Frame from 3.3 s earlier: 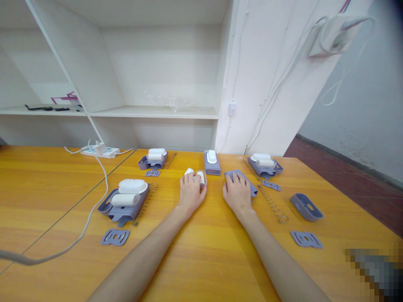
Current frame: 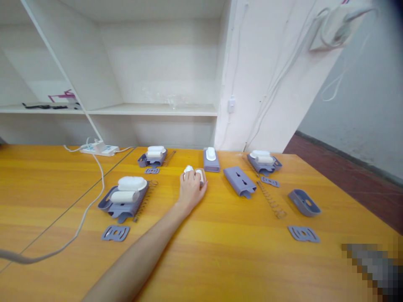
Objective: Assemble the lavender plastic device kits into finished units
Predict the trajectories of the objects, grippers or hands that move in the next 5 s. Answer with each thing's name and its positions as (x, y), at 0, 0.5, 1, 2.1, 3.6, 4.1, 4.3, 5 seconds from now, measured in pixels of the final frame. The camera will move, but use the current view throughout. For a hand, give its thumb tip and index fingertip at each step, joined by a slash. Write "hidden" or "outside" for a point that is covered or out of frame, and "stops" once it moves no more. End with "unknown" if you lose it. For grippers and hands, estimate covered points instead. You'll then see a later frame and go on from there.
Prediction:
lavender slotted housing: (240, 181) (240, 181) (239, 180) (224, 180) (214, 181) stops
white roller insert: (200, 175) (201, 177) (205, 178) (220, 189) (242, 184) (239, 183) stops
left hand: (206, 182)/(201, 180) (206, 183)/(202, 180) (206, 185)/(205, 182) (218, 199)/(216, 186) (212, 188)/(214, 181) stops

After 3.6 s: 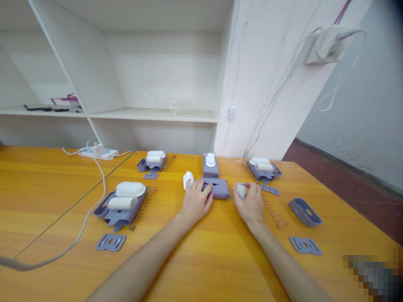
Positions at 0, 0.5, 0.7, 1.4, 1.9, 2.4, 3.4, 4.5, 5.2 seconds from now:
white roller insert: (241, 191) (239, 191) (238, 190) (237, 192) (237, 193) (237, 194) (238, 196) (241, 190) (233, 195)
right hand: (236, 188)/(244, 185) (234, 189)/(237, 185) (234, 189)/(237, 186) (232, 190)/(234, 190) (233, 191)/(234, 190) (234, 192)/(234, 189) (236, 193)/(239, 192) (241, 188)/(240, 182) (235, 190)/(234, 181)

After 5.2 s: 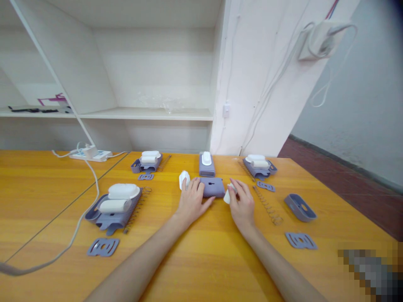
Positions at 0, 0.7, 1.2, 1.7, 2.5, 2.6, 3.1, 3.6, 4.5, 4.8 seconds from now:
left hand: (214, 197)/(206, 187) (212, 196)/(204, 180) (208, 202)/(201, 179) (207, 203)/(201, 182) (209, 206)/(203, 183) (209, 206)/(203, 181) (209, 207)/(204, 180) (209, 207)/(205, 180) (207, 201)/(204, 181) (207, 201)/(203, 184)

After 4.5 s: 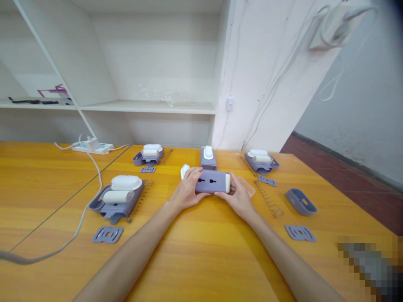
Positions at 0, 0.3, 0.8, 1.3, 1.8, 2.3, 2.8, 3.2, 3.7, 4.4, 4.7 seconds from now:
lavender slotted housing: (210, 181) (210, 181) (210, 179) (205, 174) (202, 171) (207, 176) (212, 186) stops
white roller insert: (228, 183) (228, 183) (227, 179) (222, 169) (217, 164) (223, 172) (230, 186) (230, 187) (229, 188) (228, 186) (225, 183)
clear plastic cap: (248, 189) (248, 189) (248, 189) (245, 186) (221, 189) (229, 185) (234, 186) (232, 188) (230, 188) (229, 185) (227, 183)
left hand: (209, 194)/(206, 174) (208, 194)/(205, 176) (209, 192)/(202, 173) (206, 186)/(194, 167) (204, 182)/(191, 164) (207, 188)/(197, 167) (211, 199)/(206, 174) (211, 201)/(208, 177) (211, 201)/(209, 177) (213, 199)/(209, 175) (212, 198)/(206, 175)
right hand: (217, 193)/(225, 173) (217, 193)/(225, 173) (219, 190)/(228, 171) (234, 184)/(238, 177) (221, 192)/(230, 171) (234, 180)/(236, 173) (235, 177)/(230, 175) (234, 179)/(229, 175) (231, 180)/(229, 174) (230, 179)/(229, 175) (226, 183)/(228, 176)

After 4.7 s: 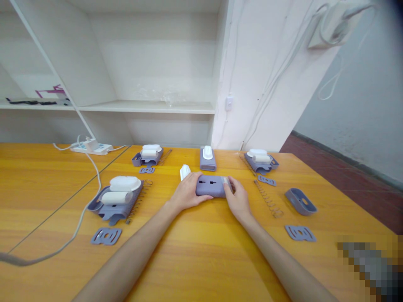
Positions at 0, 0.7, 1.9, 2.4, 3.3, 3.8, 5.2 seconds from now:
white oval mounting plate: (185, 173) (186, 171) (188, 173) (192, 169) (205, 178) (206, 178) (203, 178)
left hand: (212, 198)/(206, 175) (190, 174)/(191, 171) (187, 180)/(188, 167) (192, 174)/(190, 166) (202, 183)/(205, 174) (201, 181)/(204, 173) (200, 179)/(197, 170)
right hand: (226, 183)/(227, 176) (215, 191)/(216, 181) (221, 187)/(225, 176) stops

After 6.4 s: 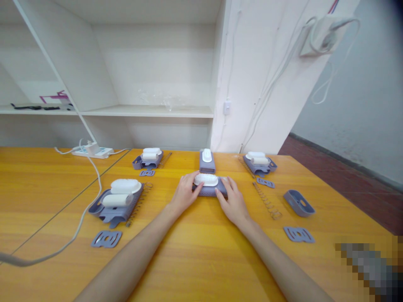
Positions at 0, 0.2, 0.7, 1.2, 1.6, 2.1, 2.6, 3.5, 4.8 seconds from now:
left hand: (202, 184)/(201, 173) (201, 183)/(198, 173) (202, 185)/(202, 176) (200, 183)/(200, 175) (200, 183)/(201, 175) (201, 184)/(202, 175) (197, 181)/(197, 175) (207, 186)/(193, 177) (200, 183)/(195, 178)

